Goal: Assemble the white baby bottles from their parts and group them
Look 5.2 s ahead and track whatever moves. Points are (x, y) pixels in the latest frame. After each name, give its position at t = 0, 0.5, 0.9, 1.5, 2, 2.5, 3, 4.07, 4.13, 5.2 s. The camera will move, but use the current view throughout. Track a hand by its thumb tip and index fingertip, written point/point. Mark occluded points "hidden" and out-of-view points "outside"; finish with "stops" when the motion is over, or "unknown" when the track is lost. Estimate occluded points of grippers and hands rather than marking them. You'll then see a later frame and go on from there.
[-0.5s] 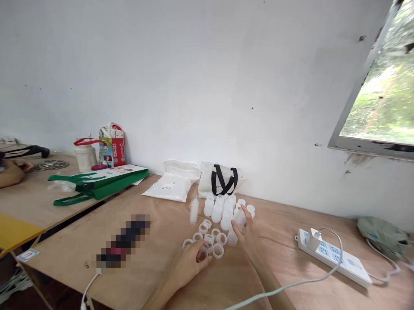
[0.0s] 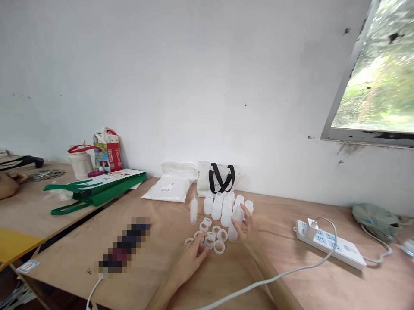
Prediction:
clear dome cap: hidden hidden hidden hidden (253, 221) (220, 259) (222, 261) (223, 262) (223, 262) (207, 249)
white bottle body: (248, 208) (248, 208) (248, 208) (248, 208) (248, 208) (248, 208) (248, 208) hidden hidden (222, 268)
left hand: (206, 249)/(208, 238) (218, 244)/(217, 227) (233, 239)/(229, 215) (237, 231)/(230, 221) (237, 233)/(230, 221) (219, 254)/(221, 239) (223, 271)/(227, 254) (224, 278)/(227, 257) (224, 277)/(226, 257) (207, 261)/(211, 243)

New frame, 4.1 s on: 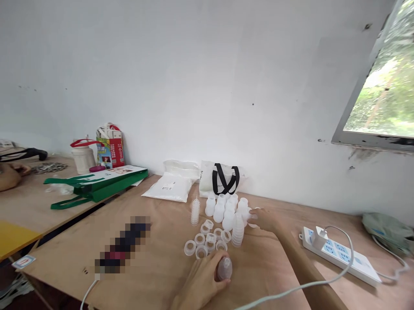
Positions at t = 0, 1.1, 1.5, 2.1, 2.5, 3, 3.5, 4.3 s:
stack of clear bottle caps: (238, 231) (238, 231) (238, 231) (249, 224) (255, 220) stops
clear dome cap: (224, 269) (209, 253) stops
white screw ring: (221, 246) hidden hidden hidden hidden hidden hidden (235, 245)
left hand: (225, 285)/(228, 263) (208, 266)/(213, 247) (224, 269)/(216, 228) (203, 236)/(208, 231) (192, 249)/(195, 232) (201, 250)/(205, 238) (211, 245)/(212, 237) (212, 238)/(211, 234)
right hand: (251, 220)/(250, 218) (228, 286)/(224, 266) (242, 239)/(253, 226) unknown

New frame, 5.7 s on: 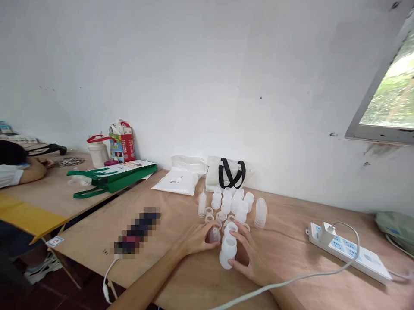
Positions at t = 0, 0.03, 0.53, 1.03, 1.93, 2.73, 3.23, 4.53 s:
clear dome cap: (215, 235) (215, 234) (239, 255) (269, 251) (257, 247) stops
clear dome cap: hidden hidden (239, 258) (246, 263) (258, 271) stops
white screw ring: hidden hidden hidden hidden hidden hidden (214, 217) (206, 241)
white screw ring: hidden hidden (243, 237) (243, 237) (243, 237) (243, 237) (251, 230) hidden
left hand: (218, 245)/(219, 230) (218, 243)/(218, 228) (243, 268)/(241, 248) (265, 266)/(266, 246) (223, 217)/(224, 219) (217, 218)/(221, 219) (219, 213)/(221, 214) (207, 245)/(210, 239)
right hand: (230, 260)/(230, 234) (230, 259)/(230, 233) (259, 251)/(255, 234) (268, 259)/(262, 246) (262, 270)/(259, 255) (248, 233)/(247, 230) (255, 227)/(256, 227) (248, 206)/(252, 196)

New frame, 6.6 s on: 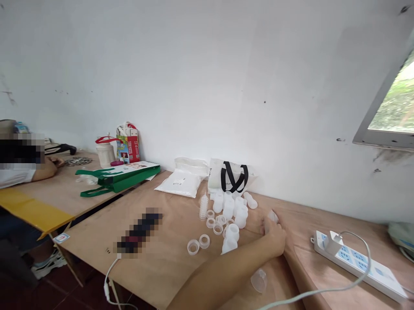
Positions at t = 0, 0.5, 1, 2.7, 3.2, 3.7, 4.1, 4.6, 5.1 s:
stack of clear bottle caps: hidden (277, 213) (267, 220) stops
white bottle body: (250, 201) (250, 201) hidden (258, 202) stops
white screw ring: (193, 246) (193, 246) (193, 246) (193, 246) (193, 246) (193, 246) (193, 246) (193, 246) (207, 264)

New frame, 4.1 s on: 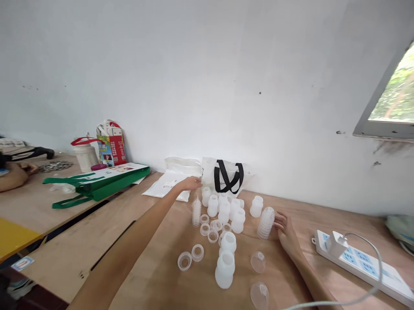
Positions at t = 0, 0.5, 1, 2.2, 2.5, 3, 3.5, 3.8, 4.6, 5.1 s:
clear dome cap: (260, 295) (260, 295) (260, 295) (258, 273) stops
white screw ring: (185, 261) (185, 261) (202, 280) (201, 275) stops
white screw ring: (197, 252) (197, 252) hidden (216, 250) stops
left hand: (203, 186)/(201, 184) (194, 231)/(191, 229) (210, 247)/(211, 243) (226, 240)/(228, 236) (227, 236)/(227, 235) (218, 228)/(222, 224) (226, 240)/(226, 241) (227, 229)/(229, 229) (197, 205)/(190, 197) (201, 205)/(198, 198)
right hand: (277, 230)/(277, 214) (283, 240)/(285, 224) unknown

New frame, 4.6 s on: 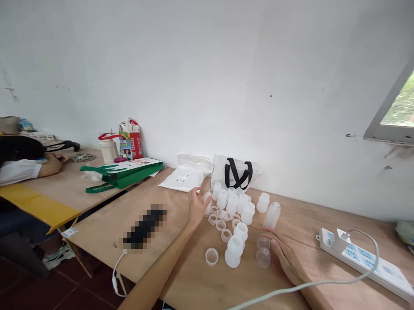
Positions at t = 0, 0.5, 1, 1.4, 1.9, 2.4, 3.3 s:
clear silicone nipple: (207, 197) (208, 199) (205, 231) (205, 237) (205, 237) (205, 237) hidden
clear silicone nipple: hidden (208, 196) (205, 230) (196, 227) (194, 255) hidden hidden
left hand: (209, 196)/(201, 190) (212, 197)/(208, 191) (209, 234)/(208, 228) (201, 231)/(198, 225) (196, 263)/(200, 248) (207, 265)/(213, 255) (207, 242)/(220, 242)
right hand: (272, 241)/(261, 236) (274, 241)/(263, 237) (277, 242)/(267, 233) (277, 242)/(268, 231) stops

